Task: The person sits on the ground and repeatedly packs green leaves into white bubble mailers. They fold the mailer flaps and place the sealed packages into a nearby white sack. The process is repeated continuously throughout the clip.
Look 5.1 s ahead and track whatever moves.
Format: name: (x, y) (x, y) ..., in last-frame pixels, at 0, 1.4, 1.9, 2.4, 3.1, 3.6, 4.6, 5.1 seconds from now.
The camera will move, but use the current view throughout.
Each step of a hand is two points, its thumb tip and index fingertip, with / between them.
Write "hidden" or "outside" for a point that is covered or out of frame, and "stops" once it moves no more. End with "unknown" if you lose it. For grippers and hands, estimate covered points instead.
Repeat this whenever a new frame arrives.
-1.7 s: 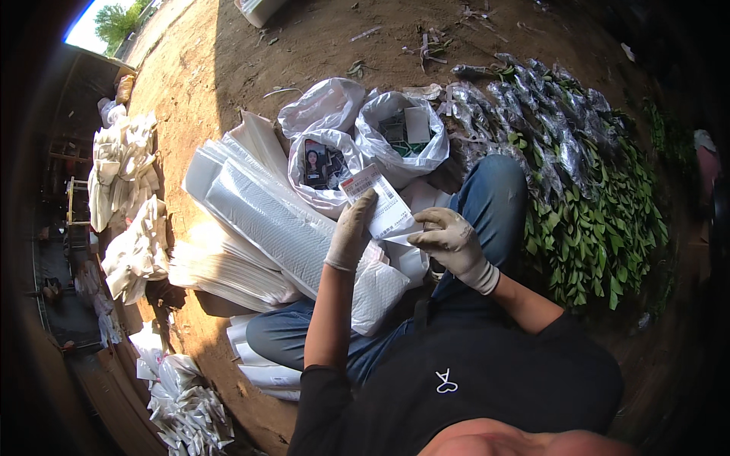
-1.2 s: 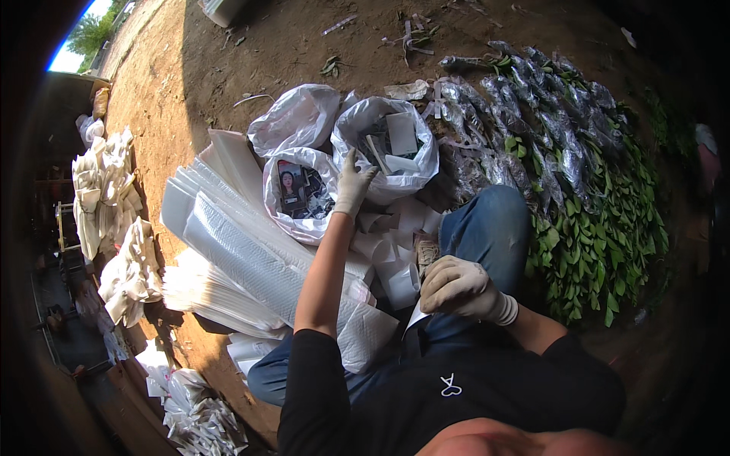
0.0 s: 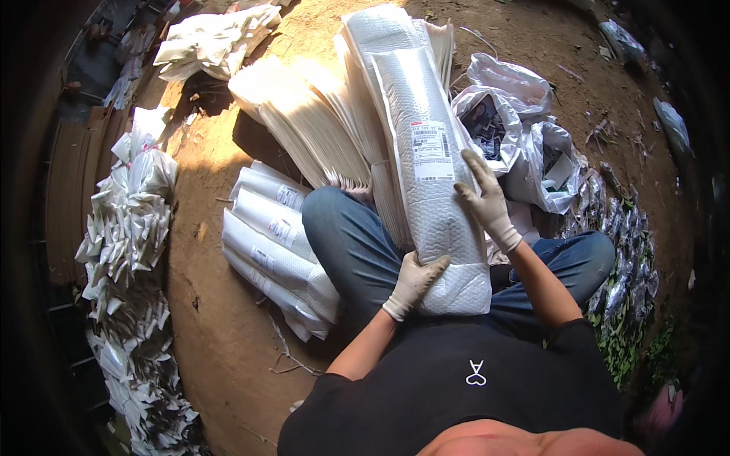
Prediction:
white bubble mailer: (431, 182) (270, 263) (252, 240) (252, 240) (252, 240) (252, 240) (252, 240) hidden
white bubble mailer: (382, 31) (382, 31) (382, 31) (382, 31) (453, 120) (417, 113) (443, 134) (424, 102)
leafy sapling with wrapped roots: hidden hidden hidden hidden hidden (587, 333) (527, 316) (516, 280)
printed shipping label: (430, 150) (263, 264) hidden hidden hidden hidden (291, 286) hidden
left hand: (448, 259)/(447, 256) (317, 254)/(309, 247) (436, 247)/(450, 216) (434, 233)/(455, 212) (470, 210)/(492, 195) (448, 167)/(459, 149) (484, 207)/(493, 196) (478, 174)/(482, 161)
right hand: (455, 182)/(463, 152) (550, 182)/(549, 178) (539, 166)/(540, 165) (481, 145)/(481, 139) (479, 230)/(485, 212) (581, 325)/(589, 323) (526, 286)/(510, 286) (499, 216)/(484, 229)

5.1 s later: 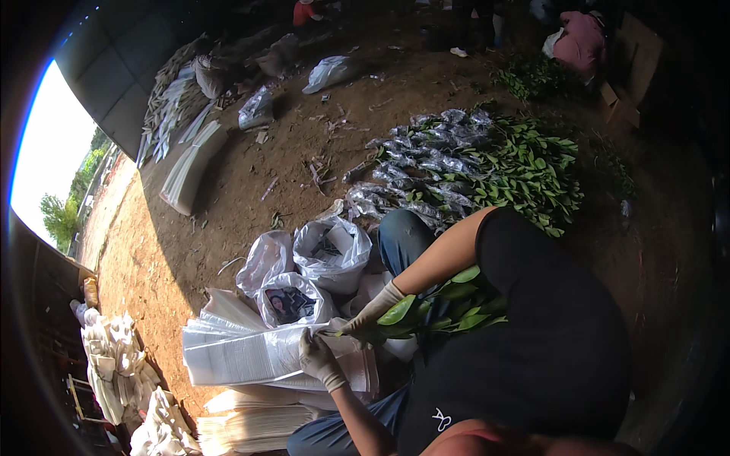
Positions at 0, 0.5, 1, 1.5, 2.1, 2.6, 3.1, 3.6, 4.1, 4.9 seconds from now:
white bubble mailer: (253, 356) (250, 355) (256, 354) (257, 353) (269, 350) (272, 351) (274, 351) (276, 352) (273, 350) (282, 359)
leafy sapling with wrapped roots: (405, 317) (380, 337) (369, 356) (366, 350) (361, 347) (358, 345) (376, 346) (365, 352) (364, 350) hidden
left hand: (313, 335)/(304, 328) (308, 333)/(304, 330) (322, 339)/(317, 335) (330, 334)/(324, 326) (383, 346)/(373, 315) (475, 338)/(495, 303) (358, 339)/(356, 324) (343, 354)/(319, 367) (350, 351)/(345, 345) (379, 378)/(374, 373)
right hand: (342, 332)/(352, 345) (398, 342)/(391, 340) (351, 362)/(336, 355) (371, 356)/(347, 348) (369, 353)/(351, 352) (367, 350)/(355, 351) (366, 347)/(355, 353) (383, 366)/(355, 348) (379, 360)/(352, 344) (363, 370)/(352, 367)

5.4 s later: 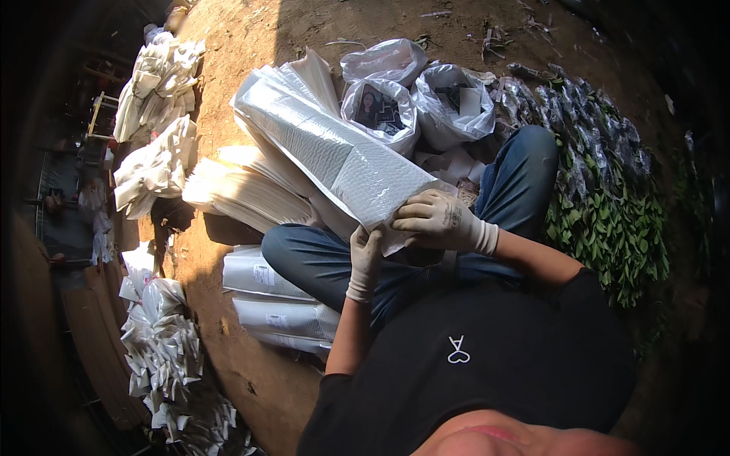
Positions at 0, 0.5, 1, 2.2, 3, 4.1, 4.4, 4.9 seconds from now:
white bubble mailer: (336, 156) (349, 159) (360, 173) (353, 169) (348, 168) (348, 168) (344, 170) (332, 165)
strip of shipping labels: (469, 101) (469, 101) (469, 101) (470, 102) (460, 107) (450, 100) (467, 128) (467, 128)
printed shipping label: hidden hidden hidden hidden (466, 117) (468, 127) (438, 78) (329, 151)
left hand: (380, 228)/(386, 220) (395, 230)/(396, 216) (403, 239)/(402, 234) (406, 213)/(415, 200) (466, 137)/(472, 139) (456, 152)/(452, 141) (394, 208)/(351, 195) (384, 205)/(370, 201)
right hand: (411, 243)/(400, 226) (437, 216)/(438, 209) (435, 155)/(438, 151) (461, 119)/(460, 109) (472, 133)/(473, 121) (481, 106)/(486, 110) (440, 94)/(432, 86) (339, 196)/(322, 177)

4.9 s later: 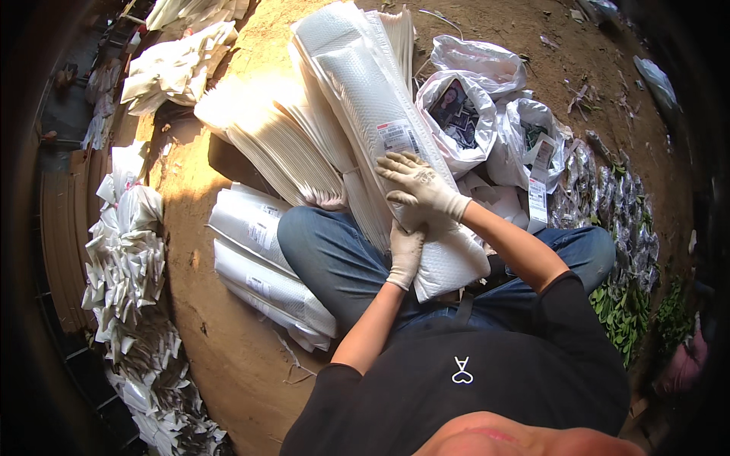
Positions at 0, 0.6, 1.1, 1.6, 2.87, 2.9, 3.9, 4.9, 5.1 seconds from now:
white bubble mailer: (390, 154) (265, 262) (269, 286) (280, 304) stops
white bubble mailer: (333, 25) (333, 25) (333, 25) (333, 25) (397, 124) (397, 124) (394, 118) (386, 124) (398, 128)
printed shipping label: (398, 140) (201, 261) (254, 278) hidden hidden hidden hidden hidden hidden
left hand: (427, 222)/(411, 208) (282, 290)/(284, 278) (287, 297)/(271, 302) (413, 238)/(419, 216) (416, 227)/(434, 211) (417, 226)/(435, 211) (415, 203)/(432, 191) (414, 227)/(419, 199) (477, 216)/(480, 193)
right hand: (387, 197)/(376, 165) (286, 241)/(267, 203) (477, 151)/(475, 144) (456, 136)/(458, 134) (532, 133)/(532, 131) (535, 131)/(535, 130) (580, 152)/(578, 143) (529, 145)/(530, 136) (565, 194)/(567, 185)

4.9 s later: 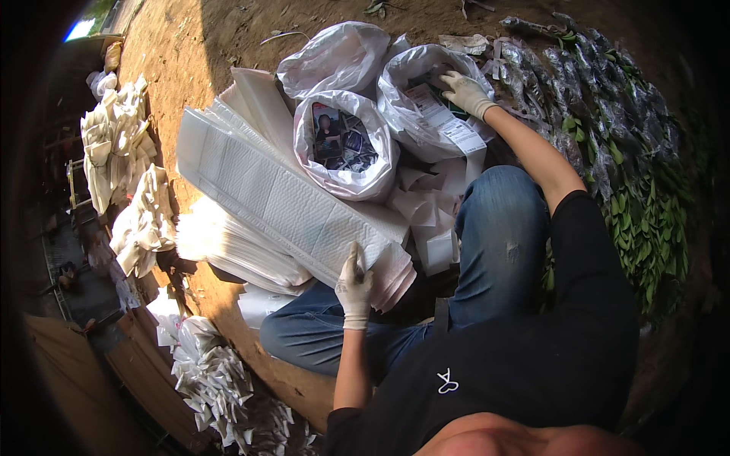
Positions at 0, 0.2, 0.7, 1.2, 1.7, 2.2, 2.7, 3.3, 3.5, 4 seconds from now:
white bubble mailer: (285, 203) (293, 205) (293, 205) (293, 205) (290, 210) (290, 232) (281, 222) (311, 230) (287, 246) (302, 294)
leafy sapling with wrapped roots: hidden hidden hidden (567, 188) (583, 258) (481, 317) (463, 299) hidden hidden hidden
left hand: (367, 271)/(355, 246) (381, 270)/(371, 246) (439, 451)/outside (369, 248)/(357, 219) (346, 248)/(350, 238) (373, 273)/(375, 259) (379, 261)/(378, 248) (401, 321)/(403, 312) (366, 321)/(351, 314) (372, 344)/(373, 338)
right hand: (448, 88)/(442, 78) (519, 117)/(515, 105) (582, 200)/(597, 190) (564, 186)/(571, 178) (583, 270)/(591, 253) (420, 303)/(424, 300) (470, 317)/(454, 291) (374, 271)/(358, 265) (398, 299)/(387, 289) (397, 361)/(391, 354)

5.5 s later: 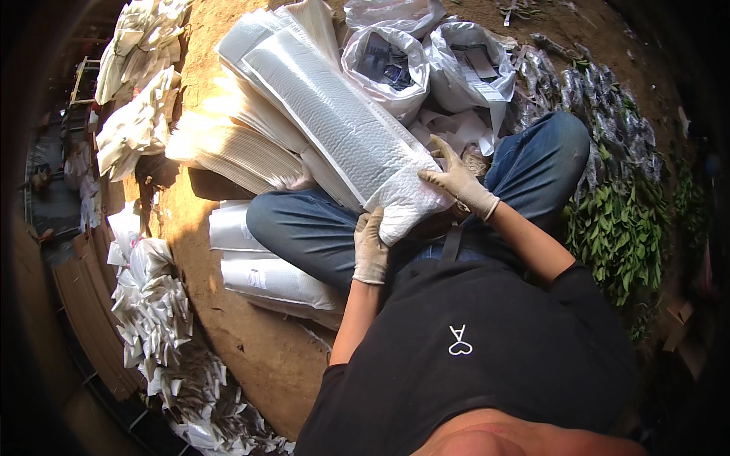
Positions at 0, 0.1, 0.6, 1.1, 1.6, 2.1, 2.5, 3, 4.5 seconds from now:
white bubble mailer: (342, 131) (346, 131) (345, 120) (347, 115) (347, 115) (335, 111) (341, 128) (243, 247) (276, 240)
strip of shipping labels: (485, 85) (485, 85) (484, 92) (480, 85) (481, 69) (481, 69) (481, 69) (481, 69) (506, 93)
printed shipping label: hidden hidden hidden (480, 102) (541, 45) (342, 110) (340, 101) (209, 245) hidden
left hand: (384, 214)/(381, 207) (385, 210)/(375, 196) (423, 168)/(426, 158) (478, 116)/(486, 108) (445, 135)/(435, 106) (395, 177)/(344, 177) (387, 173)/(368, 156) (269, 265)/(277, 256) (465, 56)/(423, 29)
right hand: (422, 170)/(431, 143) (416, 168)/(412, 170) (488, 100)/(507, 93) (490, 113)/(491, 92) (563, 43)/(564, 47) (346, 153)/(337, 146) (360, 105)/(359, 91) (272, 191)/(261, 170) (459, 92)/(457, 73)

